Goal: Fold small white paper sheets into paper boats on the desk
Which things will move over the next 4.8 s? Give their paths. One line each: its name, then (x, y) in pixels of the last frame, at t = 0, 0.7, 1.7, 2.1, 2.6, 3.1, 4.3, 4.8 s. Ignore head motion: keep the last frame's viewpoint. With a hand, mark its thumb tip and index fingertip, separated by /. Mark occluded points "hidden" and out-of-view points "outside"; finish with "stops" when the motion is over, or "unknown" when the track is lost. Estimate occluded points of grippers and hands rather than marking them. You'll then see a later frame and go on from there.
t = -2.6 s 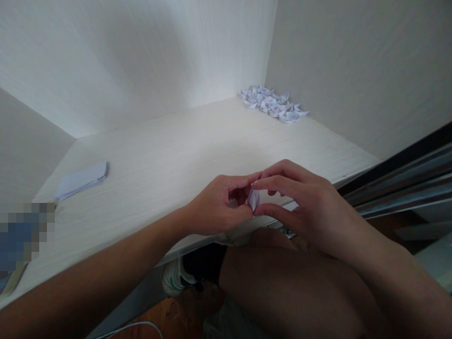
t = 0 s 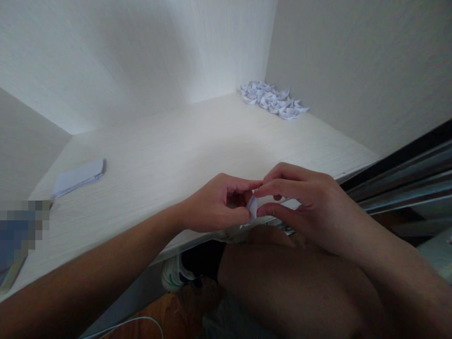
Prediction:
small folded white paper: (252, 207) (251, 213) (255, 180) (256, 168) (260, 163) (258, 162) (256, 161) (257, 167)
left hand: (257, 218)/(272, 207) (247, 240)/(280, 210) (252, 196)/(270, 152) (249, 170)/(259, 157) (247, 165)/(247, 158) (244, 163)/(243, 156) (245, 160)/(244, 148) (249, 169)/(253, 157)
right hand: (264, 200)/(256, 207) (266, 202)/(260, 209) (260, 184)/(261, 176) (261, 173)/(268, 166) (266, 168)/(275, 166) (264, 166)/(274, 163) (271, 155)/(265, 150) (270, 160)/(260, 159)

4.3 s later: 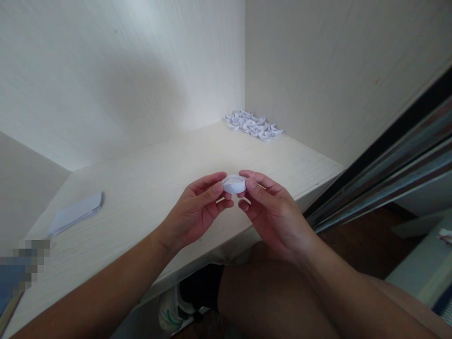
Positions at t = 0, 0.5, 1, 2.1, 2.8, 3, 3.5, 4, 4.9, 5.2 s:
small folded white paper: (234, 185) (234, 190) (236, 202) (236, 200) (233, 190) (233, 188) (229, 189) (230, 190) (238, 190) (237, 192)
left hand: (225, 186)/(224, 175) (228, 192)/(231, 182) (229, 200)/(234, 201) (231, 199)/(234, 205) (231, 187)/(231, 186) (233, 189)/(236, 192) (233, 193)/(241, 197) (239, 195)/(241, 197) (235, 194)/(231, 190) (237, 196)/(236, 198)
right hand: (244, 180)/(241, 175) (242, 184)/(237, 183) (242, 192)/(238, 198) (241, 192)/(240, 202) (243, 184)/(240, 192) (233, 191)/(236, 189) (232, 194)/(232, 189) (232, 191)/(232, 189) (239, 189)/(242, 187) (238, 194)/(237, 197)

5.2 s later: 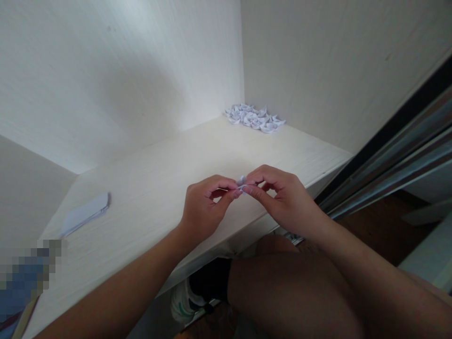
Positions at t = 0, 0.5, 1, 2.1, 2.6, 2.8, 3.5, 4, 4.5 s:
small folded white paper: (241, 185) (241, 188) (244, 192) (246, 202) (242, 198) (235, 194) (231, 184) (249, 185) (358, 309)
left hand: (241, 189)/(241, 190) (243, 190)/(238, 186) (245, 192)/(244, 185) (245, 197)/(239, 185) (240, 190)/(237, 182) (236, 185)/(234, 179) (236, 187)/(233, 174) (258, 188)/(247, 195) (353, 327)/(319, 323)
right hand: (243, 186)/(242, 189) (239, 181)/(245, 187) (235, 185)/(240, 187) (242, 195)/(249, 205) (242, 194)/(251, 205) (238, 188)/(246, 199) (232, 182)/(243, 194) (248, 178)/(254, 198) (376, 337)/outside

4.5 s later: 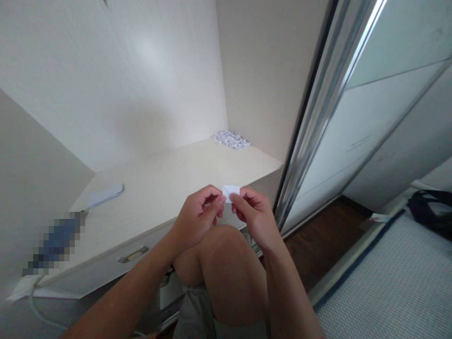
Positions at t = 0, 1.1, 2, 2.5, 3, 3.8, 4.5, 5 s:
small folded white paper: (230, 193) (208, 174) (205, 172) (206, 170) (207, 170) (208, 172) (209, 170) (208, 168)
left hand: (227, 196)/(223, 206) (208, 167)/(205, 177) (210, 169)/(206, 178) (210, 175)/(210, 168) (209, 176)/(209, 169) (208, 179)/(210, 171) (208, 175)/(208, 169) (209, 173)/(208, 171)
right hand: (228, 193)/(235, 209) (209, 171)/(211, 180) (205, 168)/(211, 179) (207, 166)/(212, 174) (208, 167)/(211, 176) (210, 170)/(211, 174) (210, 171)/(210, 168) (208, 171)/(211, 170)

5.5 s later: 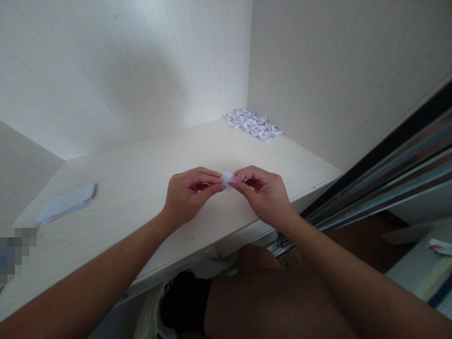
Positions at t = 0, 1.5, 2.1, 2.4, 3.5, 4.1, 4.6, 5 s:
small folded white paper: (227, 179) (224, 182) (223, 184) (226, 187) (225, 191) (227, 185) (229, 189) (226, 184)
left hand: (225, 186)/(224, 184) (226, 185)/(227, 172) (226, 183)/(227, 174) (225, 186)/(226, 177) (228, 191)/(223, 185) (227, 185)/(221, 183) (229, 192)/(225, 179) (225, 186)/(219, 174)
right hand: (229, 181)/(233, 183) (227, 183)/(223, 177) (226, 184)/(224, 180) (225, 184)/(226, 178) (225, 189)/(227, 181) (221, 188)/(227, 182) (224, 193)/(230, 183) (222, 190)/(227, 179)

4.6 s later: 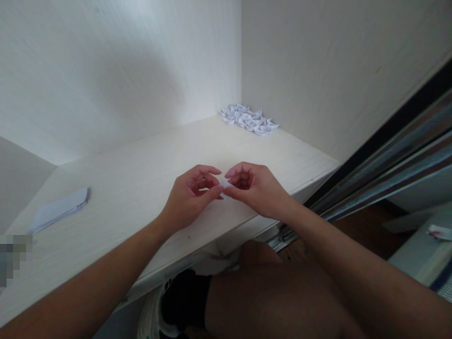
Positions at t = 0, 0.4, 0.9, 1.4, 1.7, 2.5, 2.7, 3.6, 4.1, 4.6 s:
small folded white paper: (225, 186) (221, 181) (216, 177) (218, 175) (217, 175) (220, 176) (221, 176) (219, 176) (217, 179) (217, 185)
left hand: (225, 188)/(220, 176) (221, 182)/(213, 171) (218, 176)/(208, 177) (222, 183)/(217, 172) (222, 183)/(216, 169) (223, 179)/(220, 173) (222, 177)/(219, 173) (220, 176)/(220, 176) (221, 177)/(222, 181) (220, 178)/(215, 186)
right hand: (220, 190)/(226, 180) (218, 187)/(222, 175) (221, 180)/(228, 180) (222, 181)/(220, 174) (221, 180)/(219, 174) (222, 175)/(222, 176) (220, 175)/(223, 176) (221, 176)/(220, 177) (215, 180)/(219, 181) (214, 180)/(220, 187)

